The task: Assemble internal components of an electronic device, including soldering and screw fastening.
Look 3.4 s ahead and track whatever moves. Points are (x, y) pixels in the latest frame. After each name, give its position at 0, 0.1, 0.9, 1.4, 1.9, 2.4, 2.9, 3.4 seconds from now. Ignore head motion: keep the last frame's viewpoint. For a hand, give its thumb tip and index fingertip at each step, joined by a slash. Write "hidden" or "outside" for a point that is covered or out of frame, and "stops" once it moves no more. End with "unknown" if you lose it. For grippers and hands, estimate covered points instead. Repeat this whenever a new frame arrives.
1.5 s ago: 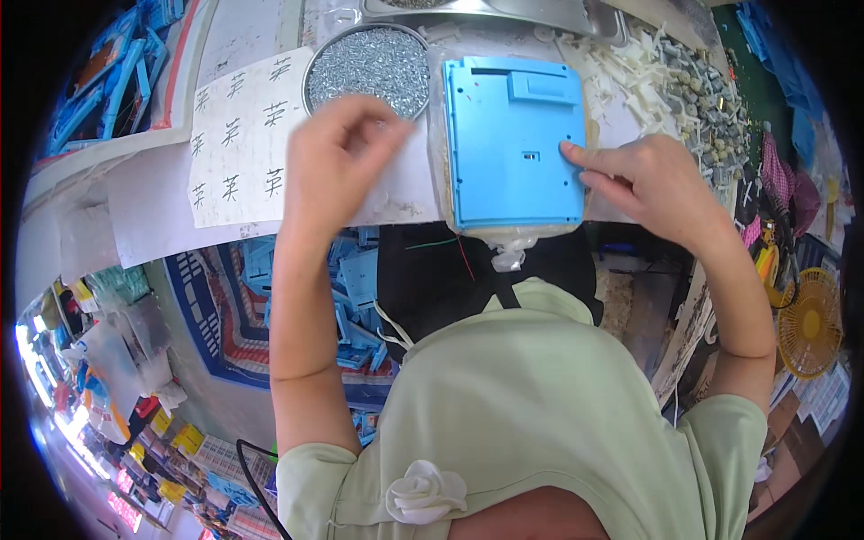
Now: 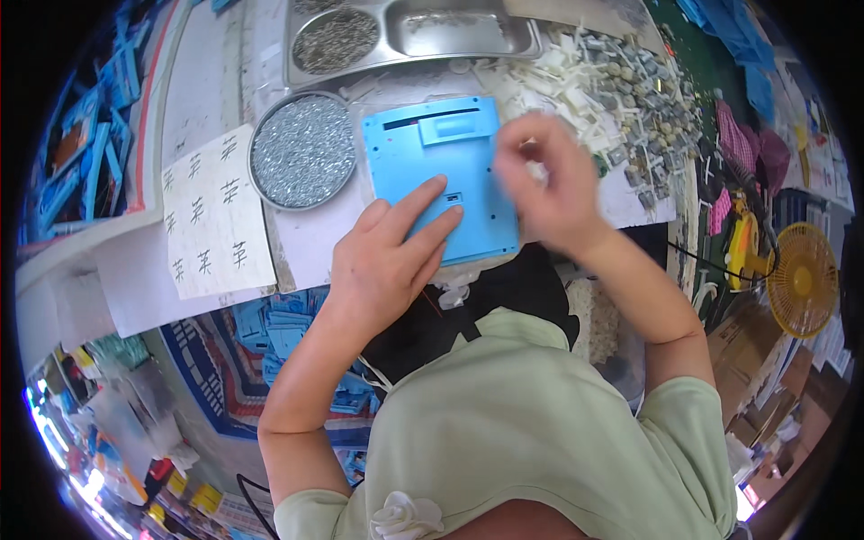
left hand: (431, 249)/(454, 212) (429, 249)/(456, 213) (438, 242)/(464, 206) (361, 214)/(356, 195) (287, 160)/(278, 166) (323, 154)/(314, 166) (389, 144)/(368, 150) (399, 147)/(374, 161)
right hand: (492, 177)/(498, 148) (512, 142)/(515, 136) (492, 136)/(506, 129) (502, 99)/(512, 94) (309, 116)/(314, 113) (473, 99)/(472, 99) (469, 85)/(470, 81) (296, 116)/(298, 108)

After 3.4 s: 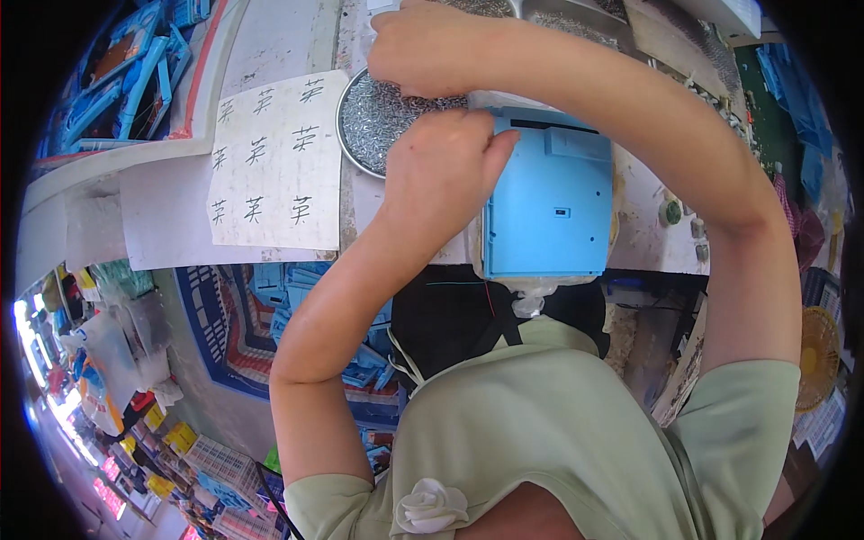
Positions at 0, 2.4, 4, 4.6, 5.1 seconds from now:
gray electric screwdriver: hidden (671, 65) (770, 327) (737, 356) (734, 344)
left hand: (510, 141)/(480, 147) (363, 106)/(353, 113) (407, 86)/(381, 97) (560, 235)/(547, 225) (555, 241)/(542, 231)

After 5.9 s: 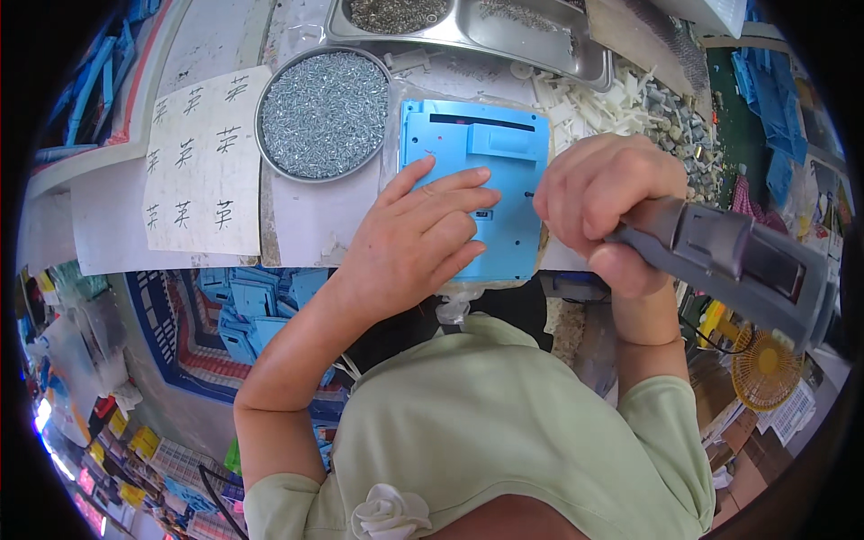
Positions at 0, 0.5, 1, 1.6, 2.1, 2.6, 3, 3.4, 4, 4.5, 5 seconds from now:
gray electric screwdriver: (702, 251) (723, 95) (743, 207) (293, 129) outside (328, 48) (216, 341) (178, 429) (271, 436) (221, 504) (277, 501)
left hand: (475, 250)/(459, 242) (479, 255)/(465, 246) (477, 243)/(474, 235) (428, 214)/(411, 209) (458, 227)/(431, 235) (458, 222)/(433, 229) (438, 218)/(427, 210) (384, 179)/(367, 159) (371, 166)/(354, 159) (410, 260)/(410, 247) (406, 259)/(442, 236)
right hand: (601, 265)/(604, 220) (633, 107)/(625, 93) (746, 376)/(737, 251) (645, 322)/(594, 183) (420, 45)/(435, 43) (389, 114)/(439, 93) (613, 414)/(537, 232) (441, 384)/(433, 234) (382, 315)/(400, 289) (440, 453)/(431, 348) (368, 408)/(397, 364)

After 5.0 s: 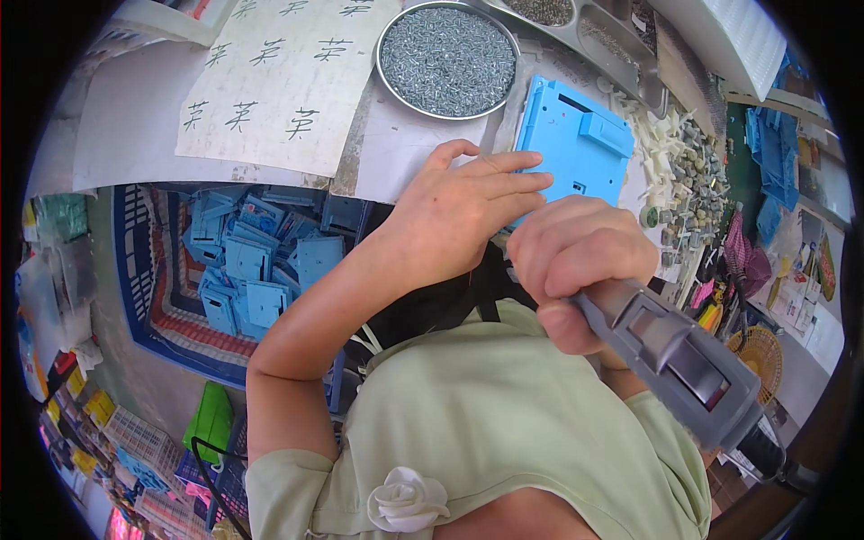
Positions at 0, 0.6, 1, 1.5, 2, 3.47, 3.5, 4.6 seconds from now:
closed blue plastic device casing: (567, 162) (567, 162) (567, 162) (556, 169) (224, 290) hidden hidden hidden
gray electric screwdriver: (655, 344) (785, 256) (784, 242) (800, 266) (773, 142) hidden hidden hidden
open blue housing with circuit board and wires: hidden hidden hidden hidden hidden (561, 125) (564, 146) (555, 165)
left hand: (492, 216)/(535, 199) (554, 208)/(589, 193) (546, 207)/(585, 194) (581, 139)/(590, 108) (231, 304)/(230, 298) (533, 4)/(526, 21) (538, 31)/(530, 45) (529, 232)/(543, 216)
right hand: (536, 322)/(559, 281) (731, 235)/(726, 193) (719, 215)/(710, 186) (760, 227)/(749, 182) (739, 124)/(742, 101) (640, 114)/(587, 96) (642, 120)/(589, 103) (568, 167)/(579, 164)

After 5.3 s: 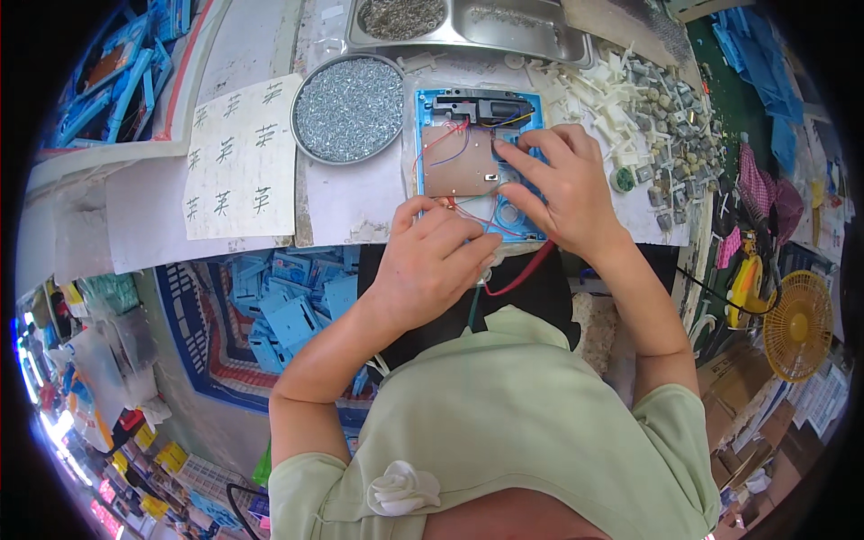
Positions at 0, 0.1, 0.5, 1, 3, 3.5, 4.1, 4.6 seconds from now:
left hand: (482, 260)/(497, 241) (474, 261)/(488, 241) (467, 264)/(485, 246) (412, 230)/(404, 225) (426, 258)/(430, 238) (423, 258)/(425, 239) (414, 263)/(418, 242) (532, 37)/(533, 32)
right hand: (504, 192)/(504, 151) (504, 191)/(504, 152) (505, 223)/(496, 200) (479, 249)/(463, 211) unknown

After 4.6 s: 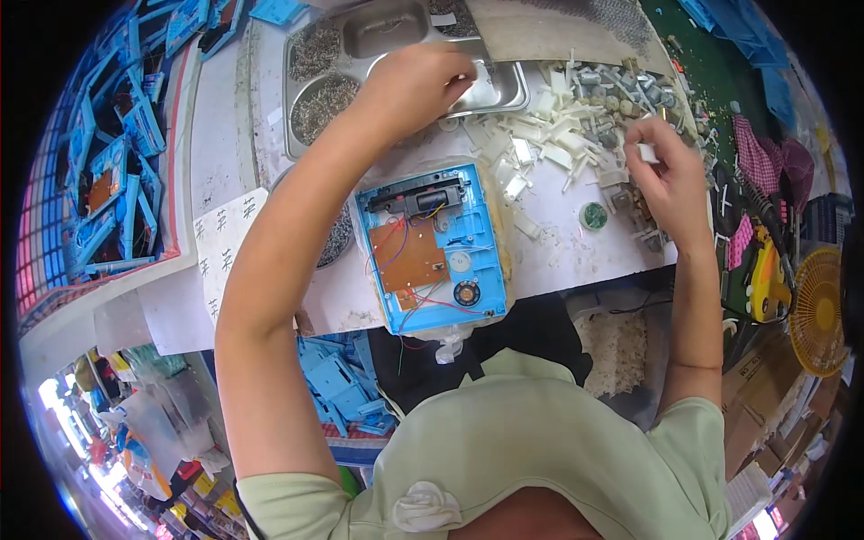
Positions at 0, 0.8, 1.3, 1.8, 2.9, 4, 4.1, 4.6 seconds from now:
white plastic lever piece: (647, 153) (616, 213) (565, 223) (502, 329) (471, 262) (481, 260) stops
small gray plastic button piece: hidden hidden hidden hidden hidden (612, 140) (603, 160) (627, 208)
left hand: (464, 88)/(465, 80) (452, 80)/(442, 78) (443, 179)/(456, 164) (471, 330)/(483, 316) (442, 235)/(434, 232) (438, 240)/(436, 230) (507, 219)/(507, 191) (598, 233)/(615, 225)
right hand: (627, 152)/(631, 141) (609, 222)/(606, 199) (551, 244)/(554, 201) (521, 332)/(510, 319) (503, 267)/(496, 253) (615, 148)/(624, 139) (606, 175)/(609, 158) (624, 224)/(611, 186)

